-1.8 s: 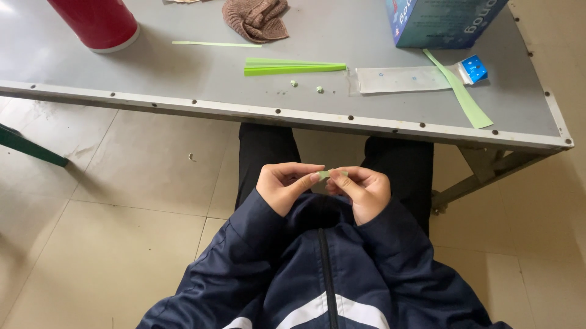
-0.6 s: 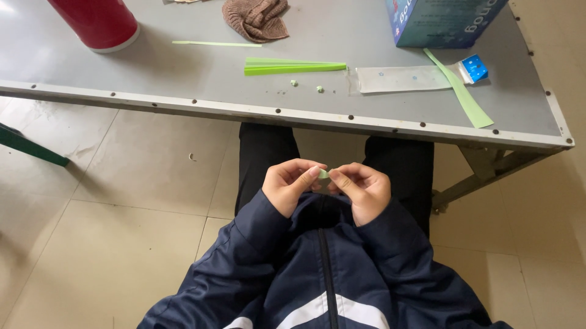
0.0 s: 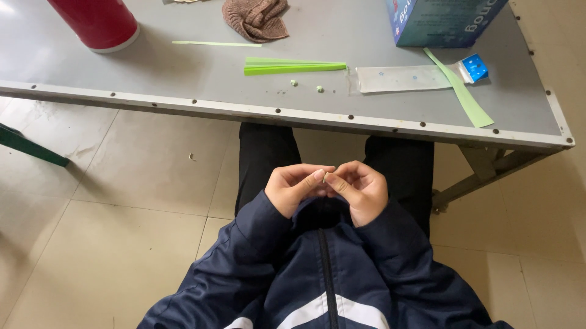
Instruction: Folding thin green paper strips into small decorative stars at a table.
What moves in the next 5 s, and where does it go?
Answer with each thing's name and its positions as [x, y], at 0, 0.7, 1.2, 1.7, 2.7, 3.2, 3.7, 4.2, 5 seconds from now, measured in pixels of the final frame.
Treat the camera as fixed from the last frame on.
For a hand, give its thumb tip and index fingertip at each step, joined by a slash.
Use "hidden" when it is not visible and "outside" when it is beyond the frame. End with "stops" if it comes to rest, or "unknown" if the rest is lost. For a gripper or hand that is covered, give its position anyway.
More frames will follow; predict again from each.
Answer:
small pale green paper star: [325, 176] [324, 173] [324, 177] [322, 178] [318, 192] [319, 189] [320, 186] stops
left hand: [327, 172]/[332, 167] [324, 176]/[322, 164] [324, 179]/[326, 168] [315, 179]/[312, 167] [316, 186]/[316, 182] [313, 186]/[313, 179] [315, 182]/[316, 176] [319, 184]/[318, 175] [320, 179]/[321, 171]
right hand: [327, 173]/[333, 174] [334, 168]/[331, 171] [329, 174]/[328, 176] [314, 189]/[320, 171] [311, 201]/[317, 186] [311, 199]/[319, 183] [312, 196]/[321, 181] stops

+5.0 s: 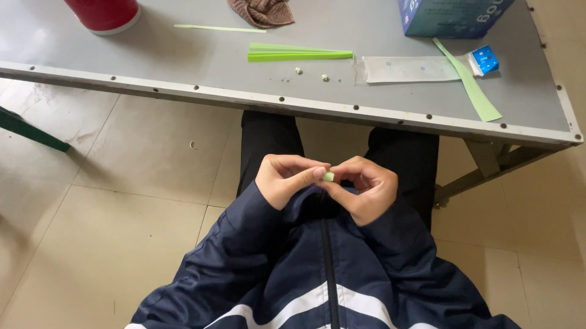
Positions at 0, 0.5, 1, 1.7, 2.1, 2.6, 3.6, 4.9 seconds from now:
small pale green paper star: [328, 176] [327, 180] [326, 181] [324, 184] [322, 178] [322, 185] [321, 182] [320, 189]
left hand: [325, 171]/[327, 163] [326, 178]/[326, 164] [322, 181]/[323, 169] [321, 185]/[320, 170] [326, 187]/[324, 170] [329, 194]/[329, 175] [327, 195]/[328, 171] [318, 195]/[320, 179]
right hand: [319, 185]/[330, 171] [318, 188]/[330, 173] [316, 191]/[328, 176] [314, 193]/[322, 176] [326, 180]/[326, 180] [330, 182]/[329, 185] [327, 179]/[326, 184] [326, 188]/[325, 191]

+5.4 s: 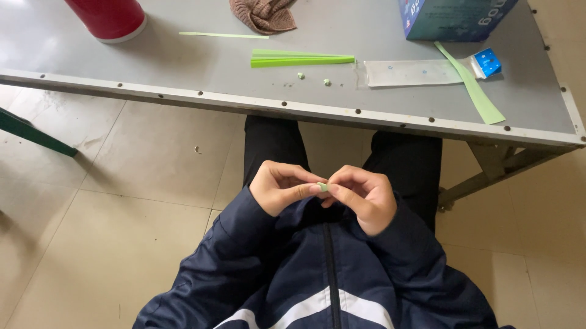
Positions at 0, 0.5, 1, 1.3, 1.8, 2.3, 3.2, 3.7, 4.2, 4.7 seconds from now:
small pale green paper star: [322, 187] [333, 181] [334, 172] [334, 171] [328, 161] [326, 164] [337, 182] [339, 184] [338, 186] [337, 189]
left hand: [322, 190]/[324, 178] [333, 183]/[333, 176] [331, 173]/[332, 168] [331, 173]/[332, 166] [326, 163]/[325, 156] [325, 165]/[326, 165] [332, 183]/[331, 173] [331, 182]/[329, 179] [330, 182]/[328, 183] [327, 185]/[326, 188]
right hand: [329, 186]/[329, 191] [333, 180]/[335, 183] [339, 173]/[335, 177] [336, 174]/[337, 173] [345, 160]/[347, 162] [337, 168]/[338, 149] [329, 189]/[339, 177] [330, 192]/[341, 179] [331, 195]/[339, 181] [329, 197]/[337, 185]

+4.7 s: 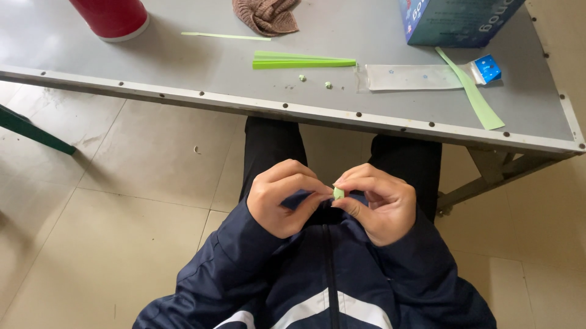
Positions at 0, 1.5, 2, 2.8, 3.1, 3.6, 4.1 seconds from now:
small pale green paper star: [339, 194] [343, 200] [343, 201] [347, 204] stops
left hand: [329, 190]/[327, 192] [336, 198]/[333, 200] [334, 198]/[332, 198] [334, 199]/[332, 198] [339, 204]/[336, 202] stops
right hand: [330, 201]/[338, 189] [332, 213]/[342, 195] [331, 216]/[340, 197] [346, 214]/[345, 197] [344, 217]/[347, 197] stops

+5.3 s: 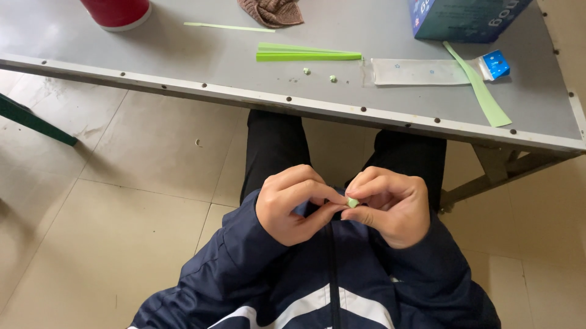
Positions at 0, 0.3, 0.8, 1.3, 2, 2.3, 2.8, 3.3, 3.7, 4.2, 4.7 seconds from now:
small pale green paper star: [353, 202] [352, 204] [351, 204] [352, 207] [348, 203] [346, 199] [345, 198] [345, 195] [341, 185] [308, 77] [307, 72]
bunch of pale green paper strips: [479, 84] [479, 84] [479, 84] [479, 84] [479, 84] [479, 84] [479, 84] [479, 84] [479, 84] [479, 84] [470, 75]
left hand: [346, 201]/[344, 201] [344, 201]/[342, 201] [345, 199]/[340, 203] [344, 203]/[341, 204] [342, 199]/[340, 201] [340, 197]/[336, 197] [337, 194]/[333, 195] [339, 194]/[334, 193] [345, 186]/[346, 186] [311, 83]/[307, 80] [299, 42]/[296, 42]
right hand: [342, 217]/[351, 196] [340, 219]/[350, 198] [337, 217]/[349, 199] [346, 221]/[348, 200] [339, 215]/[349, 198] [336, 210]/[347, 194] [335, 207]/[348, 194] [335, 206]/[348, 193] [339, 189]/[342, 177] [446, 99]/[460, 88] [474, 102]/[478, 99]

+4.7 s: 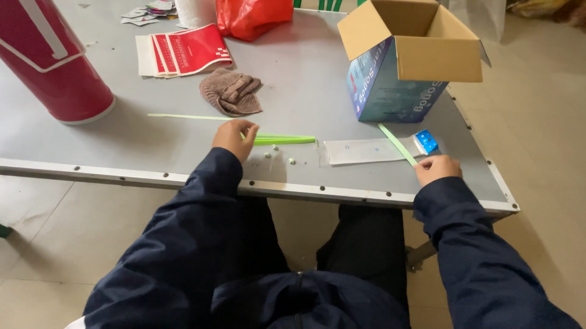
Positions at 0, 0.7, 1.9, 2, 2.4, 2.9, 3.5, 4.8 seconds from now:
bunch of pale green paper strips: [406, 154] [385, 160] [375, 152] [371, 155] [384, 155] [388, 155] [395, 142] [399, 130]
single pale green paper strip: hidden hidden [325, 137] [311, 131] [284, 144] [330, 180] [377, 163] [353, 112]
left hand: [259, 127]/[256, 127] [387, 164]/[375, 165] [314, 136]/[316, 135] [294, 125]/[297, 124] [288, 127]/[286, 128] [337, 166]/[330, 157] [383, 152]/[382, 143] [349, 109]/[355, 109]
right hand: [416, 168]/[418, 166] [390, 165]/[390, 164] [393, 165]/[398, 163] [394, 166]/[398, 163] [395, 166]/[398, 164] [386, 166]/[399, 163] [389, 171]/[399, 158] [417, 179]/[414, 175]

